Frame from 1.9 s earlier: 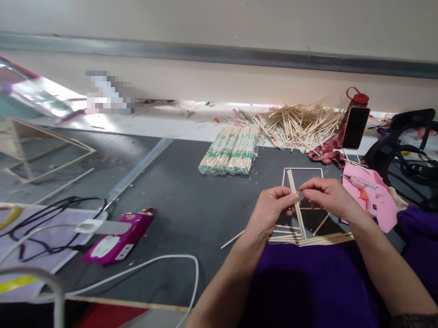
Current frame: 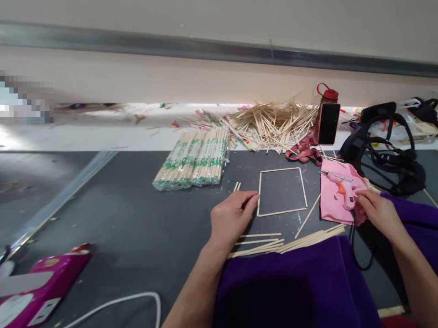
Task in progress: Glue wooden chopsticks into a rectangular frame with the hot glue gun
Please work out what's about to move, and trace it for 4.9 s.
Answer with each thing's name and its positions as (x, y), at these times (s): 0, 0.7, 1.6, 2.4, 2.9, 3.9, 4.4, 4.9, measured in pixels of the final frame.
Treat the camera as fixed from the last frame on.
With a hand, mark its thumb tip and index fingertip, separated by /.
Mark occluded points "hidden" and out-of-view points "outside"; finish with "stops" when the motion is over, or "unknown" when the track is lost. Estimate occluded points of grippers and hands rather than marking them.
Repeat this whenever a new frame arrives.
pink hot glue gun: (347, 189) (346, 187) (361, 173) (351, 176) (350, 177) (319, 144) (319, 120) (320, 153)
left hand: (256, 196)/(259, 196) (255, 199)/(258, 198) (257, 199)/(259, 199) (257, 199)/(259, 199) (257, 199)/(259, 200) (266, 170)/(271, 169) (283, 167)/(286, 166) (284, 170)/(285, 172)
right hand: (359, 198)/(355, 197) (349, 201)/(351, 199) (361, 186)/(359, 185) (356, 197)/(349, 189) (356, 200)/(347, 192) (313, 163)/(308, 154) (315, 128)/(310, 130) (318, 157)/(316, 160)

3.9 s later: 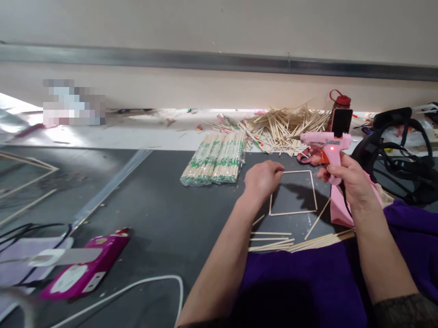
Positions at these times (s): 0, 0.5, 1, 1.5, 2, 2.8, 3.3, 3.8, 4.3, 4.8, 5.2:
pink hot glue gun: (332, 147) (334, 124) (334, 156) (345, 154) (343, 149) stops
short wooden chopstick: (295, 171) (298, 169) (297, 171) (297, 162) (301, 151) stops
left hand: (280, 171)/(284, 170) (295, 168)/(297, 167) (296, 172)/(296, 174) (295, 164)/(294, 164) (298, 154)/(298, 154) stops
right hand: (326, 164)/(320, 156) (328, 131)/(323, 133) (330, 160)/(327, 163) (344, 158)/(339, 164) (344, 154)/(340, 159) stops

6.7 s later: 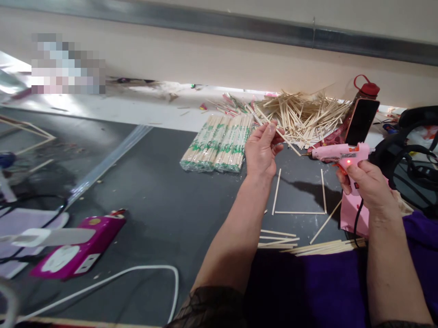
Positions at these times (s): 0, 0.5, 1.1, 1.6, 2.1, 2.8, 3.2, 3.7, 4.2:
pink hot glue gun: (347, 156) (345, 156) (345, 155) (354, 153) (388, 183) (378, 189) stops
short wooden chopstick: (277, 132) (277, 132) (277, 133) (277, 132) (291, 133) (308, 153) (305, 154) (308, 158) (307, 164)
left hand: (276, 122)/(277, 123) (276, 120)/(277, 123) (276, 121)/(276, 123) (275, 120)/(275, 122) (291, 122)/(289, 124) (316, 146)/(315, 145) (313, 150)/(313, 149) (307, 159)/(307, 160) (306, 164)/(304, 166)
right hand: (344, 166)/(341, 177) (343, 166)/(340, 176) (343, 164)/(340, 176) (352, 162)/(344, 168) (387, 184)/(383, 192) (343, 178)/(338, 181) (321, 169)/(318, 173) (323, 180)/(324, 183) (325, 180)/(325, 182)

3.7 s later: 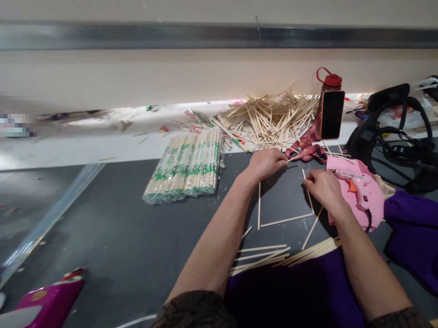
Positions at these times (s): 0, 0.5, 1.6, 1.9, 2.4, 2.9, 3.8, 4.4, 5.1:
short wooden chopstick: (287, 161) (288, 167) (291, 168) stops
left hand: (286, 163)/(287, 163) (286, 168)/(286, 170) (287, 168)/(286, 172) (288, 168)/(288, 172) (288, 168)/(288, 171) (290, 169)/(292, 171) (288, 170)/(290, 173) stops
right hand: (306, 180)/(308, 183) (309, 180)/(310, 181) (308, 178)/(306, 177) stops

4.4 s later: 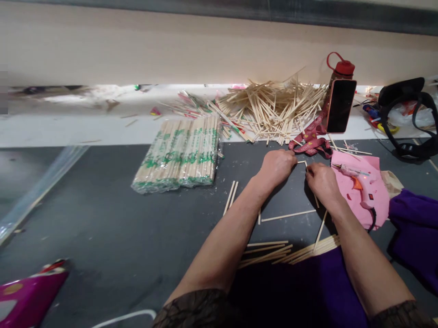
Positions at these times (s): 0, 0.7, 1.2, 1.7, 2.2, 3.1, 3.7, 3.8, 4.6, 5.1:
short wooden chopstick: (297, 162) (297, 162) (286, 165) (274, 166) (272, 167) stops
short wooden chopstick: (311, 184) (312, 183) (308, 172) stops
short wooden chopstick: (260, 216) (260, 216) (260, 216) (261, 197) stops
left hand: (291, 164)/(292, 166) (291, 164)/(291, 167) (279, 150)/(282, 144) (263, 182)/(257, 187) (260, 183)/(259, 186) (258, 183)/(259, 185) (258, 182)/(259, 185) (258, 182)/(259, 185) (259, 182)/(258, 180) (261, 174)/(261, 170)
right hand: (310, 172)/(307, 171) (309, 172)/(308, 169) (312, 168)/(310, 167) (277, 165)/(275, 166) stops

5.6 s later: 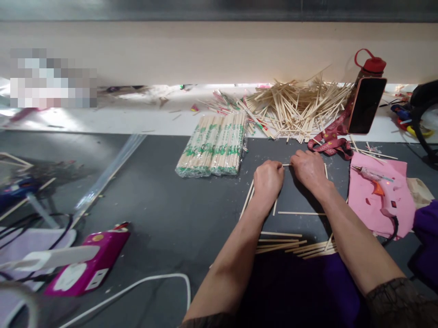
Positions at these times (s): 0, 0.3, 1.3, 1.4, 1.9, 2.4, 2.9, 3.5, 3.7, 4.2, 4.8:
pink hot glue gun: (384, 184) (384, 184) (384, 184) (384, 184) (384, 184) (384, 184) (384, 184) (384, 184) (384, 184) (385, 185) (418, 159)
short wooden chopstick: (290, 165) (289, 165) (289, 165) (289, 164) (304, 168) stops
short wooden chopstick: (278, 192) (278, 193) (278, 192) (277, 192) (278, 190) (277, 197) (279, 193) (280, 180) stops
short wooden chopstick: (303, 213) (303, 213) (303, 213) (303, 213) (303, 213) (302, 211) (305, 212) (291, 198) (301, 205) (302, 209) (298, 202)
left hand: (280, 168)/(282, 167) (280, 167)/(281, 167) (280, 167)/(281, 166) (279, 167)/(281, 167) (277, 161)/(279, 157) (282, 175)/(285, 173) (277, 181)/(280, 179) (291, 192)/(293, 189) (302, 205)/(304, 198) (311, 208)/(309, 206) (309, 199)/(306, 199)
right hand: (295, 162)/(294, 165) (295, 162)/(294, 165) (296, 162)/(296, 166) (295, 162)/(295, 166) (299, 156)/(294, 158) (296, 216)/(294, 216) (302, 213)/(298, 213) (294, 205)/(289, 205) (303, 197)/(299, 196) (393, 186)/(394, 184) (416, 183)/(415, 182)

